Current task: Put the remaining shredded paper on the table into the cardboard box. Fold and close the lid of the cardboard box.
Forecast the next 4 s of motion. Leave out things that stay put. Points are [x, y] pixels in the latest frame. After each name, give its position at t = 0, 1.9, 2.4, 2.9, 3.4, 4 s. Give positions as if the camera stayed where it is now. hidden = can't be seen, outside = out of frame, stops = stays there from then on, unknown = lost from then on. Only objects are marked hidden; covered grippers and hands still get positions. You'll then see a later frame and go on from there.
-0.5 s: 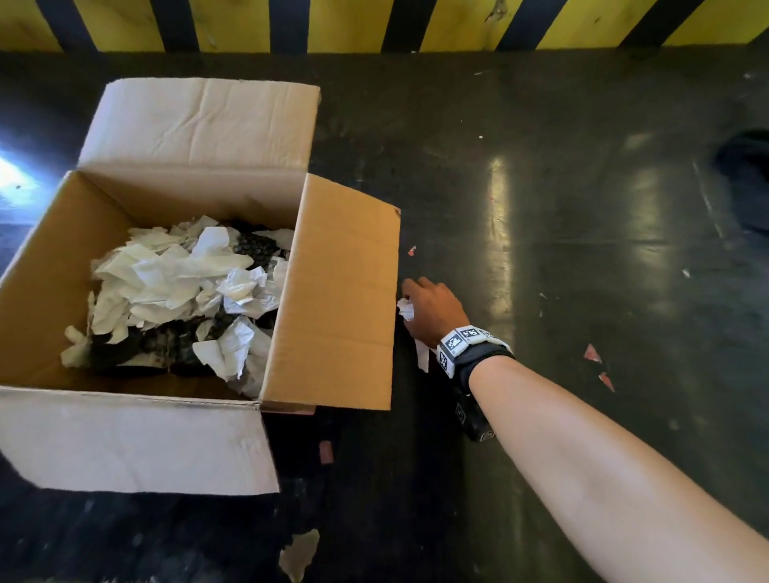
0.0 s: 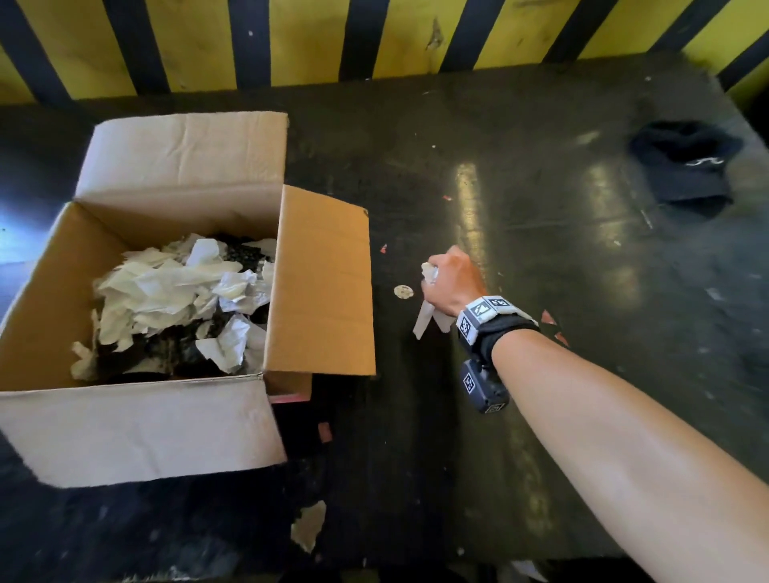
cardboard box: [180, 301] [180, 301] [193, 315] [114, 339] [134, 321] [123, 336]

